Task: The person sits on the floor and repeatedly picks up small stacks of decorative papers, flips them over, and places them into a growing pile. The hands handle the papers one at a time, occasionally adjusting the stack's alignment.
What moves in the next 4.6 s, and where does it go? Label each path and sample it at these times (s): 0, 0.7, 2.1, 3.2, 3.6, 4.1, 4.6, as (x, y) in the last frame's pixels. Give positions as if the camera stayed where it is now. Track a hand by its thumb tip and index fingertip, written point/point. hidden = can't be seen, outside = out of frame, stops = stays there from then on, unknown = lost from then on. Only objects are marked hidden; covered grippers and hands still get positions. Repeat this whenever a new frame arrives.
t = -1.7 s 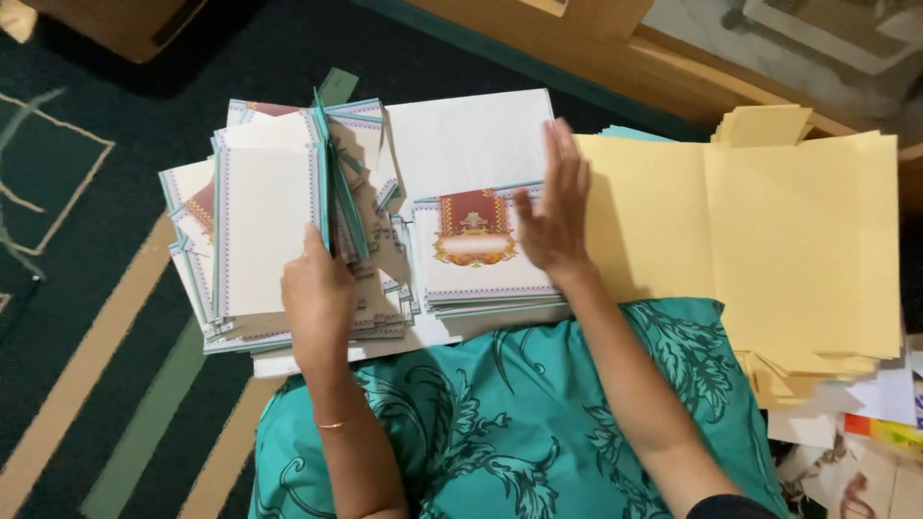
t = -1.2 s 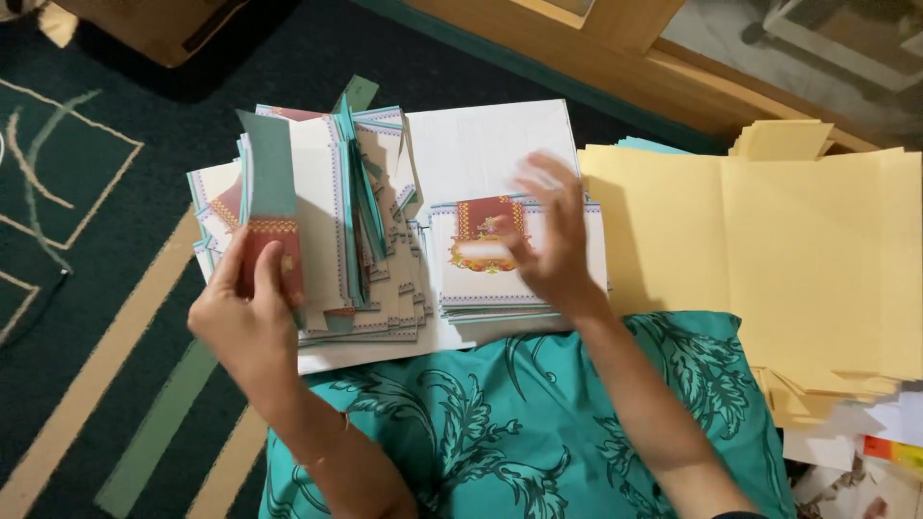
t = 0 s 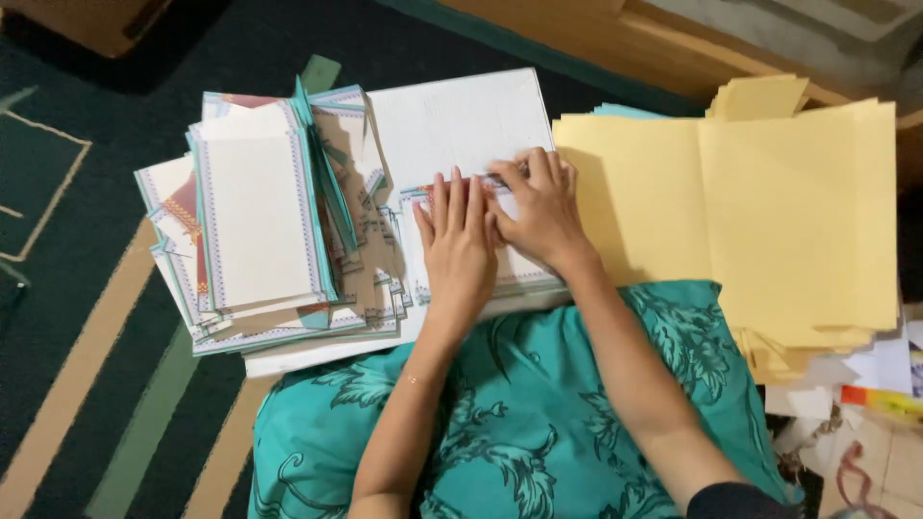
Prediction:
white and maroon invitation card: (498, 238) (497, 217) (497, 217) hidden hidden hidden hidden
white and maroon invitation card: (257, 219) (264, 210) (411, 297) (484, 229) stops
white and maroon invitation card: hidden hidden (263, 218) (263, 218) (262, 218) (386, 268) (486, 233)
left hand: (490, 214)/(476, 178) (321, 227)/(277, 205) (221, 342)/(335, 224) (342, 236)/(286, 192) (306, 234)/(266, 215) (343, 341)/(293, 252) (387, 297)/(358, 191)
right hand: (485, 202)/(491, 172) (488, 197)/(492, 136) (449, 251)/(446, 250) (472, 191)/(476, 158) (471, 187)/(477, 132) (382, 295)/(370, 280) (530, 204)/(510, 195)

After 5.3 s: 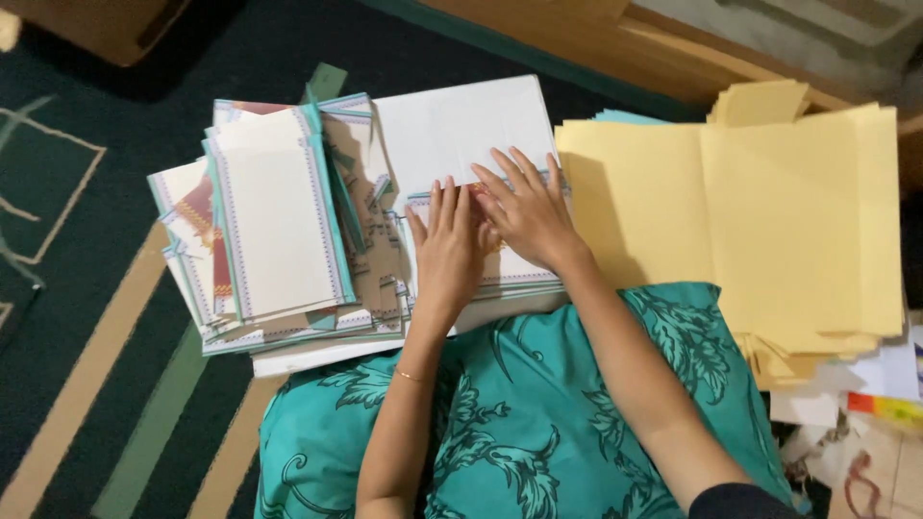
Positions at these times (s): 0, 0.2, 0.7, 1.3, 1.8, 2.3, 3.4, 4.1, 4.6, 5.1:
white and maroon invitation card: (493, 238) (520, 219) (520, 219) (520, 219) (520, 219) (520, 219) (520, 219) hidden hidden hidden
white and maroon invitation card: (280, 228) (280, 228) (274, 225) (368, 254) (408, 322) (468, 332) (519, 253) (499, 228) stops
left hand: (489, 225)/(466, 185) (376, 217)/(337, 172) (312, 261)/(274, 227) (323, 330)/(229, 240) (333, 314)/(351, 234) (369, 308)/(419, 241) (454, 230)/(439, 188) (355, 238)/(306, 207) (343, 234)/(279, 216) (300, 281)/(283, 269)
right hand: (479, 197)/(473, 170) (488, 186)/(492, 142) (479, 185)/(490, 139) (410, 275)/(403, 249) (438, 318)/(423, 286) (502, 242)/(468, 266) (488, 203)/(516, 222) (476, 212)/(571, 115) (440, 246)/(439, 190) (408, 274)/(430, 236)

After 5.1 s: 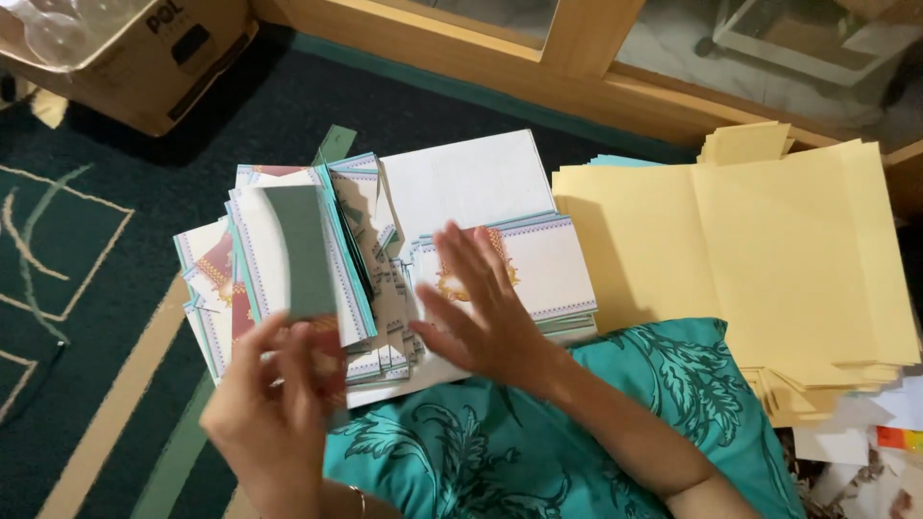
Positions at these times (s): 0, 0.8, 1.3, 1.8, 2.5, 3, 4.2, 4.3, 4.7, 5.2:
white and maroon invitation card: (296, 288) (435, 357) (464, 299) (465, 228) (487, 285) (482, 281) (481, 267) stops
white and maroon invitation card: hidden (297, 269) (297, 269) (297, 269) (297, 269) (297, 269) (275, 268) (315, 299) (386, 333) (485, 297)
left hand: (302, 334)/(287, 323) (385, 391)/(415, 329) (137, 380)/(78, 404) (442, 290)/(431, 258) (424, 254)/(398, 223) (452, 254)/(429, 222) (291, 301)/(284, 277) (339, 321)/(298, 270) (385, 348)/(363, 275) (490, 293)/(456, 249)
right hand: (406, 322)/(421, 288) (456, 369)/(458, 347) (573, 314)/(560, 294) (525, 244)/(652, 170) (466, 253)/(466, 206) (462, 257)/(463, 222) (426, 295)/(423, 239) (420, 312)/(402, 279) (419, 332)/(407, 328) (509, 252)/(524, 257)

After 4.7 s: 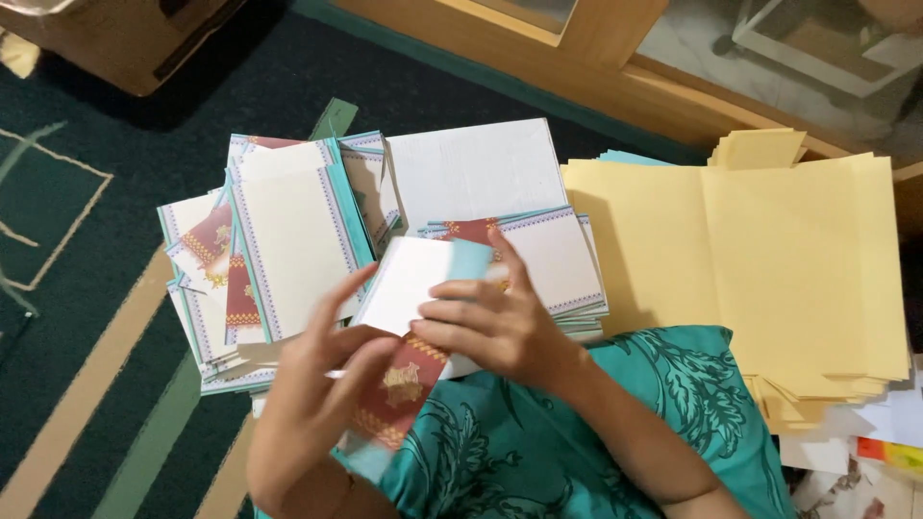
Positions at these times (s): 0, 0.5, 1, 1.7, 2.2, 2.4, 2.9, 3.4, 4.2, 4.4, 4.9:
white and maroon invitation card: (411, 339) (507, 297) (497, 277) (535, 280) (535, 280) (535, 280) (535, 280) hidden hidden hidden hidden
white and maroon invitation card: (296, 252) (296, 252) (296, 252) (290, 245) (372, 273) (396, 291) (484, 312) (500, 275) (509, 281) stops
white and maroon invitation card: hidden hidden hidden hidden (297, 251) (297, 251) (297, 251) (297, 251) (271, 246) (322, 200) (531, 149)
left hand: (395, 346)/(373, 265) (511, 293)/(480, 245) (448, 253)/(443, 210) (290, 281)/(263, 236) (330, 328)/(294, 261) (357, 352)/(332, 274) (446, 455)/(433, 345) (482, 256)/(434, 221) (292, 322)/(278, 264) (273, 335)/(265, 298) (450, 268)/(368, 221)
right hand: (432, 330)/(420, 325) (528, 248)/(542, 254) (493, 234)/(487, 209) (472, 257)/(473, 211) (415, 303)/(396, 276) (412, 301)/(397, 280) (512, 328)/(501, 305) (480, 224)/(494, 200) (490, 225)/(507, 180) (463, 284)/(455, 232) (585, 211)/(593, 172)

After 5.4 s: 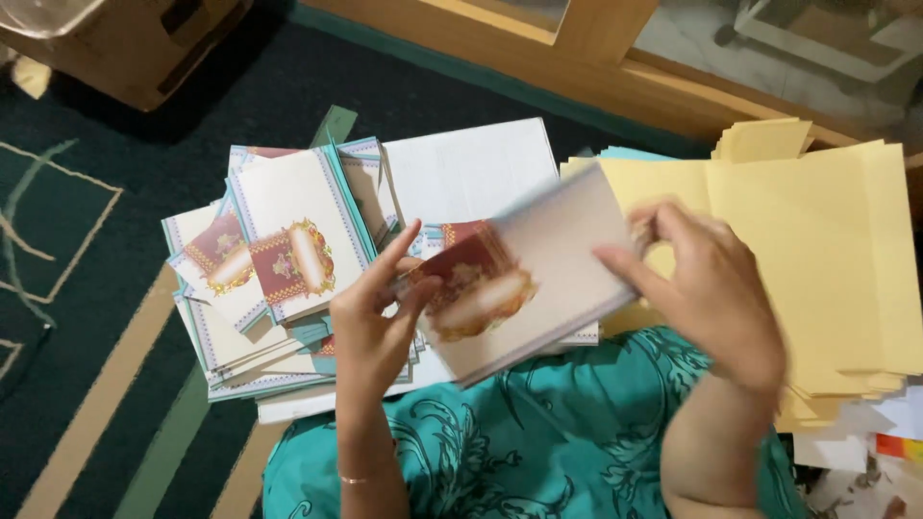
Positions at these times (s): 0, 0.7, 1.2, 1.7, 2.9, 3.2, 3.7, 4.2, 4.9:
white and maroon invitation card: (300, 234) (300, 234) (324, 229) (309, 247) (510, 290) (505, 284) (515, 297) stops
white and maroon invitation card: hidden hidden hidden (325, 252) (325, 252) (325, 252) (333, 253) (297, 249) (426, 188)
left hand: (432, 283)/(409, 224) (396, 266)/(346, 207) (360, 276)/(322, 228) (230, 304)/(221, 308) (481, 287)/(427, 228) (507, 292)/(460, 243) (368, 289)/(286, 239) (267, 279)/(250, 268) (401, 257)/(393, 234)
right hand: (602, 255)/(632, 239) (515, 309)/(510, 244) (437, 287)/(446, 219) (427, 293)/(431, 226) (489, 236)/(522, 236) (478, 244)/(481, 216) (488, 233)/(496, 184) (474, 249)/(478, 199) (517, 237)/(519, 195)

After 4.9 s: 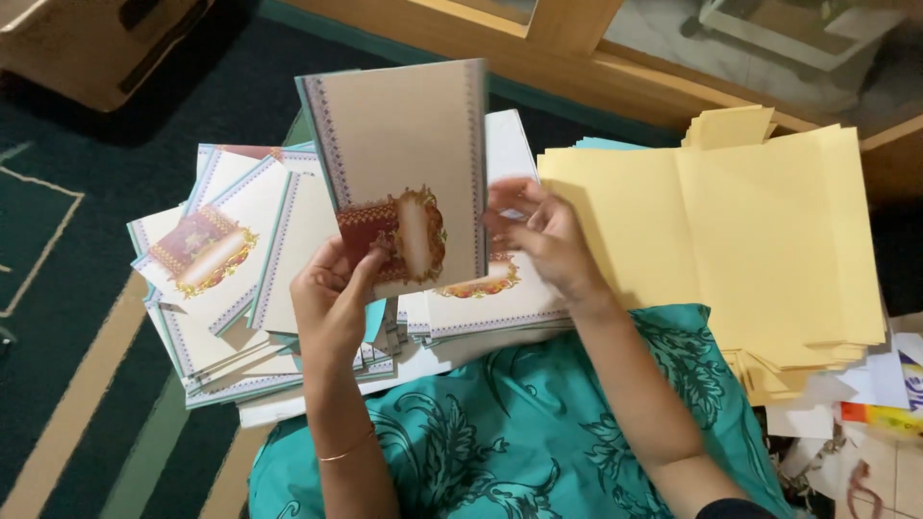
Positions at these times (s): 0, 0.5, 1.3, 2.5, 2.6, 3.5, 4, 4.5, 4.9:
white and maroon invitation card: (401, 176) (506, 268) (550, 249) (550, 249) (550, 249) (550, 249) (550, 249) hidden hidden
white and maroon invitation card: (296, 245) (296, 245) (315, 258) (428, 302) (448, 302) (446, 267) (460, 287) (496, 268) (496, 269)
left hand: (380, 250)/(371, 228) (467, 257)/(439, 211) (368, 299)/(359, 255) (416, 437)/(384, 334) (408, 418)/(401, 340) (279, 384)/(294, 225) (419, 335)/(417, 309) (490, 256)/(468, 218) (404, 239)/(377, 194)
right hand: (496, 227)/(496, 185) (528, 228)/(524, 211) (441, 245)/(452, 203) (456, 337)/(449, 335) (476, 324)/(471, 322) (532, 316)/(556, 224) (531, 256)/(517, 246) (475, 224)/(475, 204) (466, 226)/(467, 194)

